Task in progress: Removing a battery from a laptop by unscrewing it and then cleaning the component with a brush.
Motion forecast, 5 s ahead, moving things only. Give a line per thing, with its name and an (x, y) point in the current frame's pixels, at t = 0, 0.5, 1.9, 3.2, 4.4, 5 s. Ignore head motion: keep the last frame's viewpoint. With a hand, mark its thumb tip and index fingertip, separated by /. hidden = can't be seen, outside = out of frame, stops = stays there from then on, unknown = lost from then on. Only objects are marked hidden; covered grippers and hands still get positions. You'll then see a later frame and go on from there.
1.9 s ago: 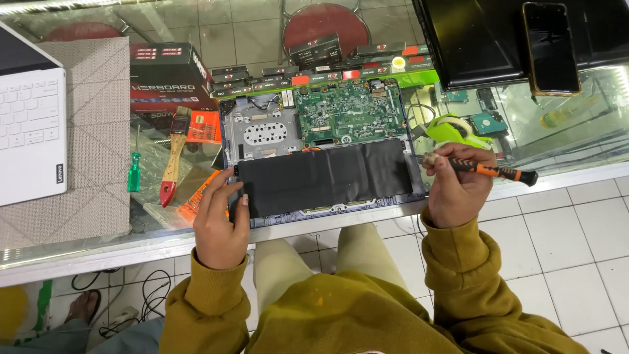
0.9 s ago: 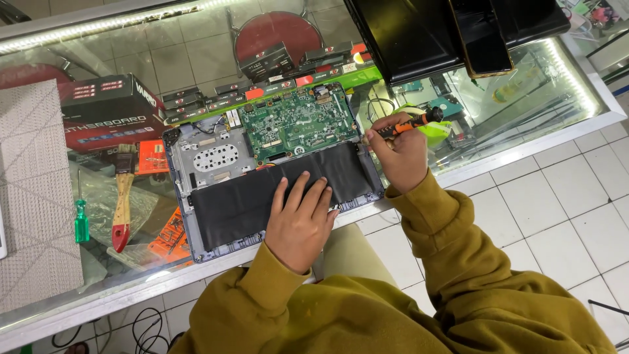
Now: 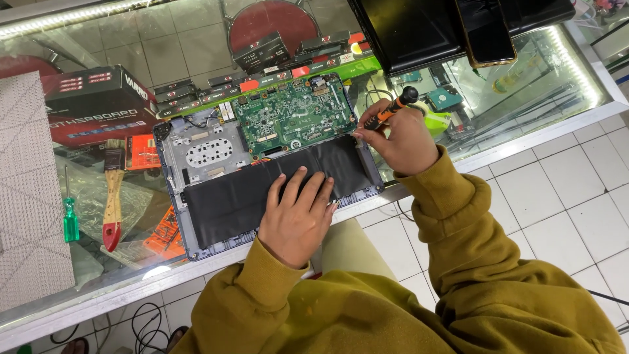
right hand: (358, 129)/(363, 121) (357, 132)/(362, 122) (375, 112)/(396, 85) (382, 117)/(392, 109) (374, 125)/(379, 117) (383, 116)/(393, 95)

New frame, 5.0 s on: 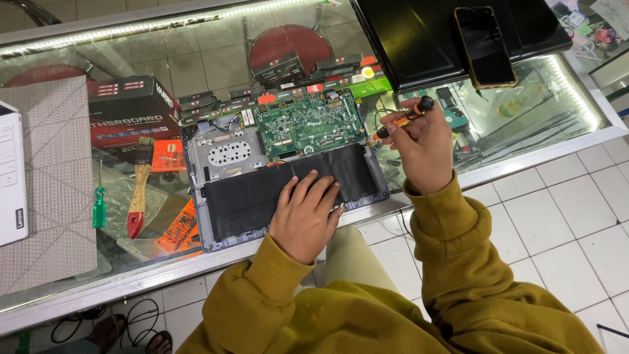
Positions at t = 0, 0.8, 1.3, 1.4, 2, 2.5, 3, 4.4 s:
right hand: (392, 127)/(402, 108) (396, 128)/(403, 109) (396, 135)/(401, 120) (397, 142)/(400, 123) (384, 125)/(395, 121) (386, 125)/(397, 121) (383, 122)/(397, 120) (386, 132)/(392, 122)

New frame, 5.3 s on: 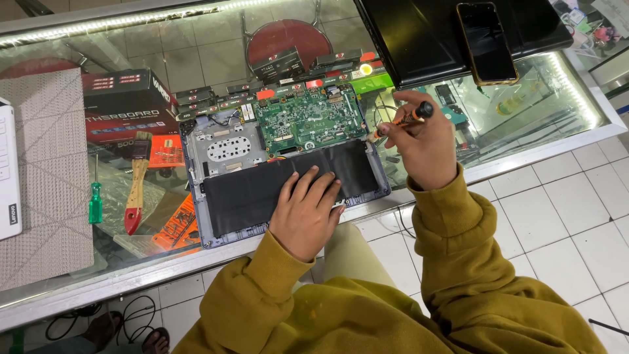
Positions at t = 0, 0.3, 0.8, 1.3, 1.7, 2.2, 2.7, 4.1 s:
orange and black screwdriver: (403, 122) (413, 111) (420, 118) (364, 132) (362, 133) (365, 136) (368, 132) (363, 144)
left hand: (341, 206)/(337, 184) (341, 206)/(336, 186) (337, 197)/(334, 180) (337, 199)/(333, 184) (337, 198)/(333, 184) (338, 199)/(334, 184) (338, 199)/(335, 184) (322, 171)/(328, 167)
right hand: (384, 124)/(397, 100) (406, 116)/(420, 99) (415, 115)/(416, 102) (367, 142)/(373, 139) (367, 141)/(371, 137) (370, 142)/(371, 138) (370, 139)/(372, 137) (381, 121)/(356, 135)

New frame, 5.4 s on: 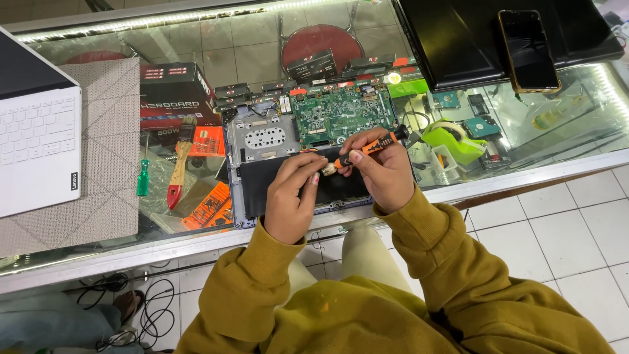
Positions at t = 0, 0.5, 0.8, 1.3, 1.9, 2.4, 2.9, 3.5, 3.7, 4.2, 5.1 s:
orange and black screwdriver: (366, 150) (329, 121) (333, 121) (329, 124) (318, 123) (316, 110) (320, 112) (321, 115) stops
left hand: (313, 172)/(325, 159) (297, 186)/(302, 173) (295, 187)/(301, 175) (296, 190)/(297, 178) (296, 187)/(297, 176) (317, 134)/(310, 113) (315, 135)/(304, 128) (319, 136)/(314, 121) stops
right hand: (353, 150)/(357, 148) (316, 125)/(319, 125) (314, 126)/(321, 119) (311, 128)/(317, 123) (308, 135)/(306, 122) (315, 126)/(313, 110) (304, 116)/(318, 88) (319, 103)/(329, 73) (323, 100)/(326, 93) (317, 104)/(322, 101) (315, 110)/(324, 101)

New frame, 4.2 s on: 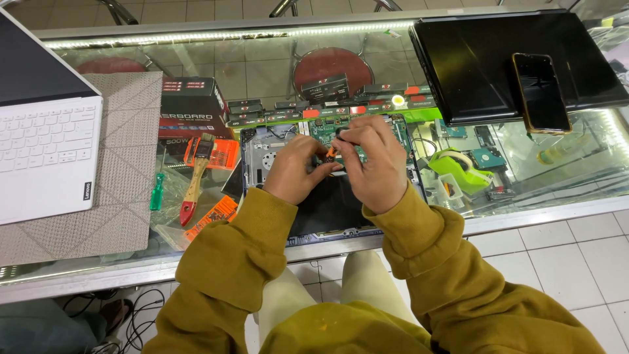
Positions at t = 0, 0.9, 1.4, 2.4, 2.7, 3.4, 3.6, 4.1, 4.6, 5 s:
orange and black screwdriver: (334, 148) (336, 148) (340, 148) (342, 149) (342, 151) (340, 148) (347, 149) (386, 144) (370, 152) (374, 151)
left hand: (335, 166)/(326, 154) (332, 167)/(325, 151) (335, 169)/(330, 158) (331, 168)/(331, 146) (330, 169)/(326, 155) (328, 170)/(325, 161) (321, 161)/(324, 145) (325, 167)/(327, 166) (330, 164)/(339, 160) (334, 173)/(335, 159)
right hand: (338, 138)/(343, 136) (334, 143)/(345, 135) (335, 150)/(350, 141) (346, 151)/(356, 135) (343, 152)/(355, 136) (334, 155)/(354, 135) (356, 145)/(375, 128) (404, 139)/(435, 124) (380, 149)/(409, 134) (371, 152)/(404, 129)

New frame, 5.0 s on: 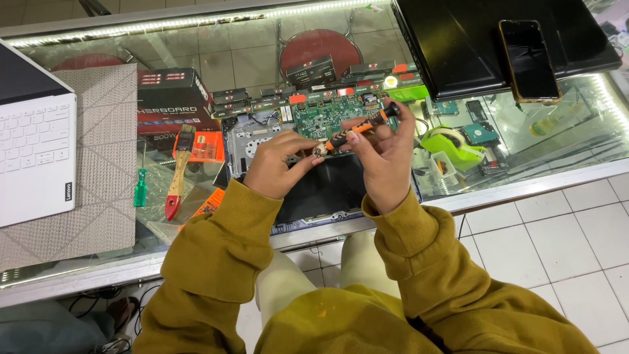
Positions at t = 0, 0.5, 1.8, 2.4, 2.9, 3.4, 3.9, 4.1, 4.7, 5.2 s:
orange and black screwdriver: (357, 131) (370, 131) (349, 127) (344, 119) (349, 126) stops
left hand: (318, 156)/(319, 142) (313, 156)/(313, 148) (311, 158)/(311, 154) (340, 141)/(340, 122) (341, 141)/(342, 123) (336, 137)/(339, 126) (339, 146)/(336, 131) (340, 143)/(344, 127) (337, 146)/(340, 128) (333, 142)/(328, 135)
right hand: (353, 132)/(385, 106) (366, 126)/(378, 120) (344, 133)/(344, 121) (344, 131)/(343, 101) (355, 116)/(353, 102) (352, 112)/(358, 101) (351, 115)/(366, 109) (347, 118)/(366, 110) stops

